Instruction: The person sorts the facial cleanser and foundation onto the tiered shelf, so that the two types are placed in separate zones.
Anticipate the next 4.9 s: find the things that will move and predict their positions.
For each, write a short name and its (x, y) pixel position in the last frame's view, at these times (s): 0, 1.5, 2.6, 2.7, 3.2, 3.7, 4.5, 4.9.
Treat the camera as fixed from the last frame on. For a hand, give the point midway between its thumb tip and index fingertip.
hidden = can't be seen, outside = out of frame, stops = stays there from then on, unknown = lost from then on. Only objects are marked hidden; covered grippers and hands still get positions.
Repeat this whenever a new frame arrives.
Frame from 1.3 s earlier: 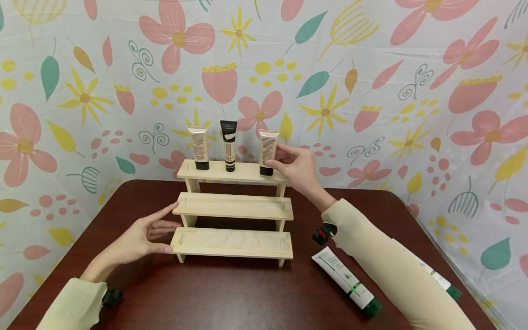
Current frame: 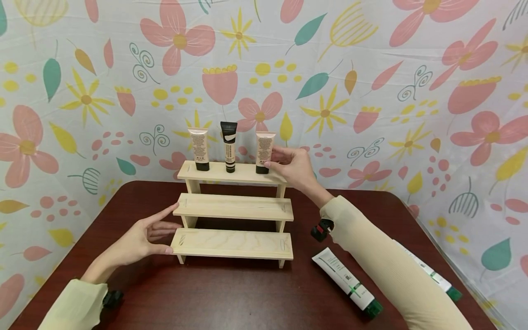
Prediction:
right hand: (275, 156) (334, 229) (362, 275) (362, 275) (360, 277) (357, 276) (357, 280) (355, 281)

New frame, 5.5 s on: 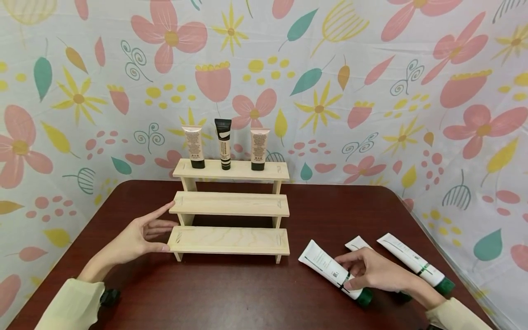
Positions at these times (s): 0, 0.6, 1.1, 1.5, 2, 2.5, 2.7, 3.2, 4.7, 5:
white cleanser tube with green cap: (333, 271) (331, 257) (326, 246) (318, 236) (308, 220) (286, 205) (274, 202) (240, 191) (195, 177) (193, 177)
right hand: (347, 272) (346, 258) (339, 250) (329, 242) (318, 225) (295, 212) (282, 208) (249, 197) (204, 184) (202, 183)

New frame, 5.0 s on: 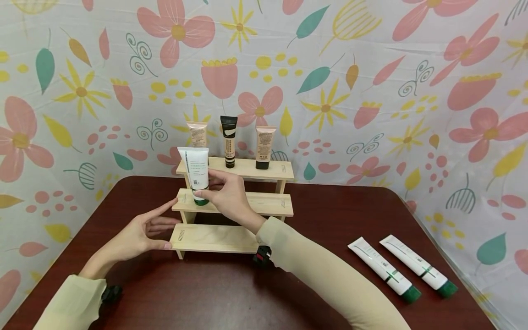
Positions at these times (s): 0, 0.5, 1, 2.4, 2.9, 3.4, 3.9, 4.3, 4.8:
white cleanser tube with green cap: (383, 269) (383, 269) (383, 269) (383, 269) (383, 269) (383, 269) (383, 269) (383, 269) (397, 274)
right hand: (207, 181) (206, 180) (207, 180) (266, 199) (322, 218) (357, 236) (376, 249) (388, 258) (393, 263)

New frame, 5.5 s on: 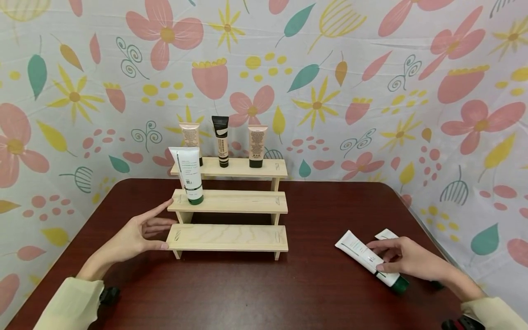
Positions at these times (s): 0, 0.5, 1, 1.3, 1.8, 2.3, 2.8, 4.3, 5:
white cleanser tube with green cap: (370, 261) (370, 261) (369, 261) (369, 262) (364, 260) (347, 250) (335, 243) (291, 211) (261, 192)
right hand: (381, 256) (382, 257) (383, 259) (383, 261) (377, 260) (360, 250) (347, 244) (303, 214) (272, 197)

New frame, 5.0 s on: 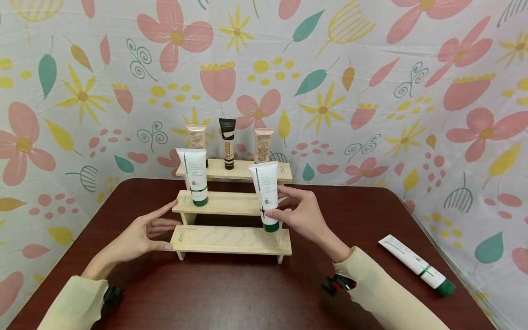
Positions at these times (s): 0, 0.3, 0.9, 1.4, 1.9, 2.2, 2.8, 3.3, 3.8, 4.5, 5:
white cleanser tube with green cap: (267, 195) (256, 187) (235, 178) (230, 176) stops
right hand: (277, 200) (265, 192) (244, 182) (238, 181) (237, 181) (238, 181) (237, 181) (250, 185) (298, 203) (367, 221) (401, 239)

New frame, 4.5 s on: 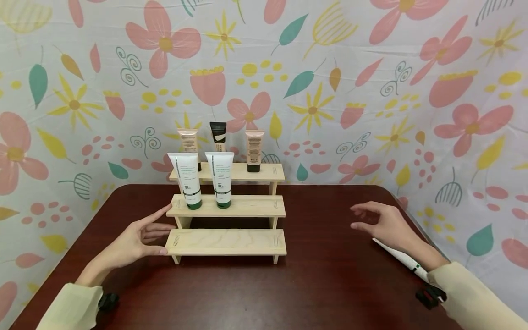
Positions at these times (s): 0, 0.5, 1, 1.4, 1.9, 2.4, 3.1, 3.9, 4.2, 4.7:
white cleanser tube with green cap: (406, 261) (406, 261) (406, 261) (408, 260) (398, 258) (397, 259) (390, 260) (380, 258) (374, 258) (357, 251)
right hand: (359, 219) (393, 235) (411, 247) (415, 251) (403, 251) (410, 255) (403, 256) (391, 256) (384, 257) (369, 249)

